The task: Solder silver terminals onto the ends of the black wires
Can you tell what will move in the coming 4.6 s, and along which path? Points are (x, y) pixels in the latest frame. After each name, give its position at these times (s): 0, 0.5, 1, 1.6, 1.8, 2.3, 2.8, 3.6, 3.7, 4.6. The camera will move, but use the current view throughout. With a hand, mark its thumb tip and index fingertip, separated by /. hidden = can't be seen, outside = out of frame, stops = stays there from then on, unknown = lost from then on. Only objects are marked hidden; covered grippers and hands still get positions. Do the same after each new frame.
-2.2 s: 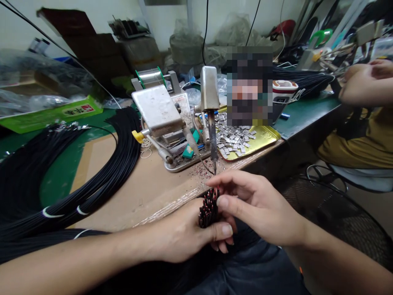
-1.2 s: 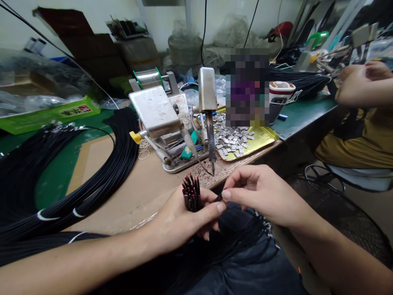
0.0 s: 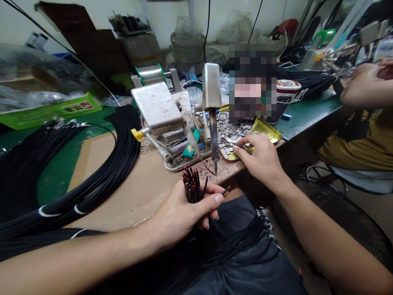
bundle of black wires with red tips: (193, 187) (184, 178) (180, 174) (179, 173) (179, 173) (179, 173) (183, 175) (187, 181) (189, 183) (186, 178)
small silver terminal: (234, 147) (232, 164) (219, 174) (218, 174) (218, 174) (217, 175) (218, 180) (221, 193) (222, 193) (220, 182)
left hand: (227, 195)/(222, 194) (217, 184)/(216, 180) (215, 179)/(213, 181) (216, 178)/(214, 181) (216, 179)/(214, 182) (215, 180)/(211, 182) (217, 184)/(215, 184) (221, 191)/(219, 193) (223, 193)/(221, 196) (219, 186)/(218, 187)
right hand: (237, 148)/(237, 149) (233, 160)/(235, 161) (218, 178)/(223, 170) (219, 175)/(220, 169) (218, 176)/(220, 169) (218, 176)/(220, 169) (218, 182)/(223, 177) (228, 194)/(220, 200) (228, 195)/(221, 203) (218, 186)/(224, 178)

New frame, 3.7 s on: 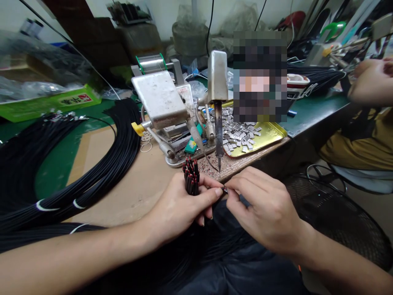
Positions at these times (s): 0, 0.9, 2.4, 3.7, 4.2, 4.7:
bundle of black wires with red tips: (192, 179) (189, 174) (189, 165) (196, 183) (206, 197) (211, 208)
small silver terminal: (225, 190) (224, 179) (222, 175) (241, 189) hidden hidden
left hand: (227, 190)/(224, 193) (223, 182)/(221, 184) (221, 177)/(217, 183) (233, 191)/(226, 202) (246, 216)/(242, 223) (249, 227)/(244, 251)
right hand: (232, 192)/(224, 201) (222, 182)/(228, 174) (221, 178)/(229, 175) (239, 192)/(238, 191) (286, 184)/(284, 194) (224, 199)/(227, 200)

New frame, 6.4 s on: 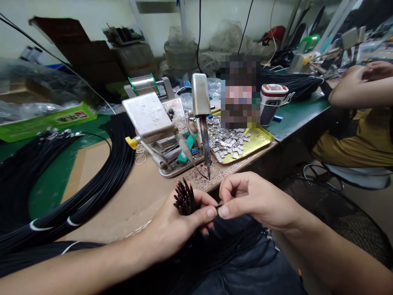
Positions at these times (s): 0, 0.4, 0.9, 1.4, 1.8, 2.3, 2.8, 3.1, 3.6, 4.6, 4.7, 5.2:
bundle of black wires with red tips: (185, 200) (188, 199) (188, 199) (187, 195) (178, 182) (174, 178) (172, 178) (173, 177) (174, 179) stops
small silver terminal: hidden hidden hidden (236, 140) (224, 167) (213, 178) (212, 178) (212, 178) (212, 179) (211, 182) stops
left hand: (226, 209)/(217, 214) (224, 209)/(221, 213) (224, 209)/(221, 211) (222, 205)/(219, 204) (211, 191)/(211, 186) (209, 184)/(207, 185) (208, 185)/(204, 184) (208, 185)/(205, 183) (208, 186)/(206, 185) stops
right hand: (218, 219)/(228, 210) (254, 142)/(249, 141) (232, 151)/(226, 145) (244, 143)/(237, 139) (224, 165)/(228, 163) (213, 182)/(216, 173) (211, 182)/(215, 173) (212, 182)/(215, 173) (211, 183)/(214, 175) (209, 186)/(216, 177) stops

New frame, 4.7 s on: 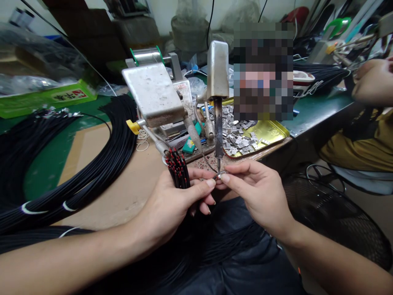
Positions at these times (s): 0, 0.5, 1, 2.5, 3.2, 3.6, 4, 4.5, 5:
bundle of black wires with red tips: (179, 170) (179, 171) (184, 177) (193, 189) (191, 190) (189, 189) (187, 193) (192, 190) (193, 185)
left hand: (219, 182)/(215, 180) (219, 182)/(215, 179) (225, 188)/(223, 187) (234, 196)/(227, 210) (236, 201)/(228, 204) (234, 202)/(223, 206) (231, 208)/(224, 215) (234, 202)/(230, 205) (229, 197)/(229, 194)
right hand: (220, 180)/(226, 171) (221, 177)/(226, 172) (221, 183)/(228, 178) (230, 191)/(233, 189) (223, 197)/(235, 196) (229, 205)/(239, 202) (233, 214)/(241, 211) (276, 139)/(272, 139) (259, 139)/(258, 140)

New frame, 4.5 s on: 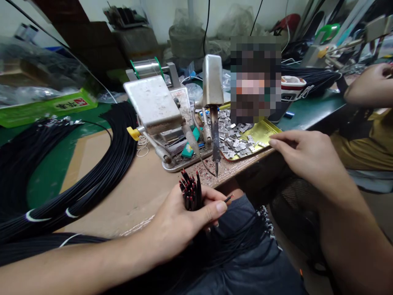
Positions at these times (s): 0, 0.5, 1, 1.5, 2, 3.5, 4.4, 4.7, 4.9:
bundle of black wires with red tips: (192, 193) (193, 189) (189, 186) (180, 174) (180, 173) (181, 174) stops
small silver terminal: hidden (252, 142) (261, 138) (221, 176) (219, 176) (219, 178) (219, 180) stops
left hand: (231, 204)/(228, 207) (227, 200)/(228, 196) (226, 195)/(225, 193) (219, 183)/(214, 184) (218, 183)/(216, 184) (220, 185)/(215, 185) (221, 185)/(215, 183) stops
right hand: (271, 142)/(267, 142) (255, 142)/(255, 143) (263, 135)/(263, 137) (220, 178)/(223, 171) (219, 180)/(224, 172) (218, 182)/(226, 177) (220, 182)/(226, 177) (218, 185)/(225, 179) (219, 187)/(227, 182)

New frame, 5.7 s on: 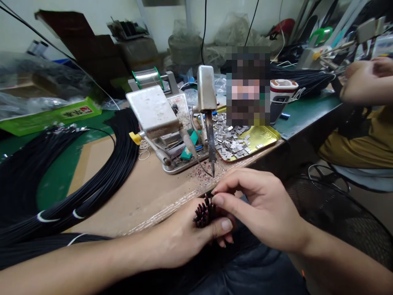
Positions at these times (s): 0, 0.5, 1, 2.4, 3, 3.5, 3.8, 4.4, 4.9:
bundle of black wires with red tips: (205, 213) (192, 195) (192, 194) (188, 185) (178, 177) stops
small silver terminal: hidden hidden hidden (257, 144) (216, 176) (216, 176) (216, 176) (214, 177) (214, 180)
left hand: (241, 217)/(236, 238) (227, 197)/(221, 208) (225, 199)/(219, 209) (222, 193)/(220, 191) (213, 181)/(210, 184) (212, 181)/(208, 183) (212, 180)/(209, 184) (213, 181)/(209, 184) (214, 183)/(212, 187)
right hand: (213, 201)/(213, 200) (227, 195)/(230, 199) (248, 153)/(244, 152) (256, 147)/(256, 139) (217, 179)/(220, 170) (215, 181)/(219, 171) (215, 180)/(218, 170) (215, 181)/(218, 173) (214, 182)/(218, 176)

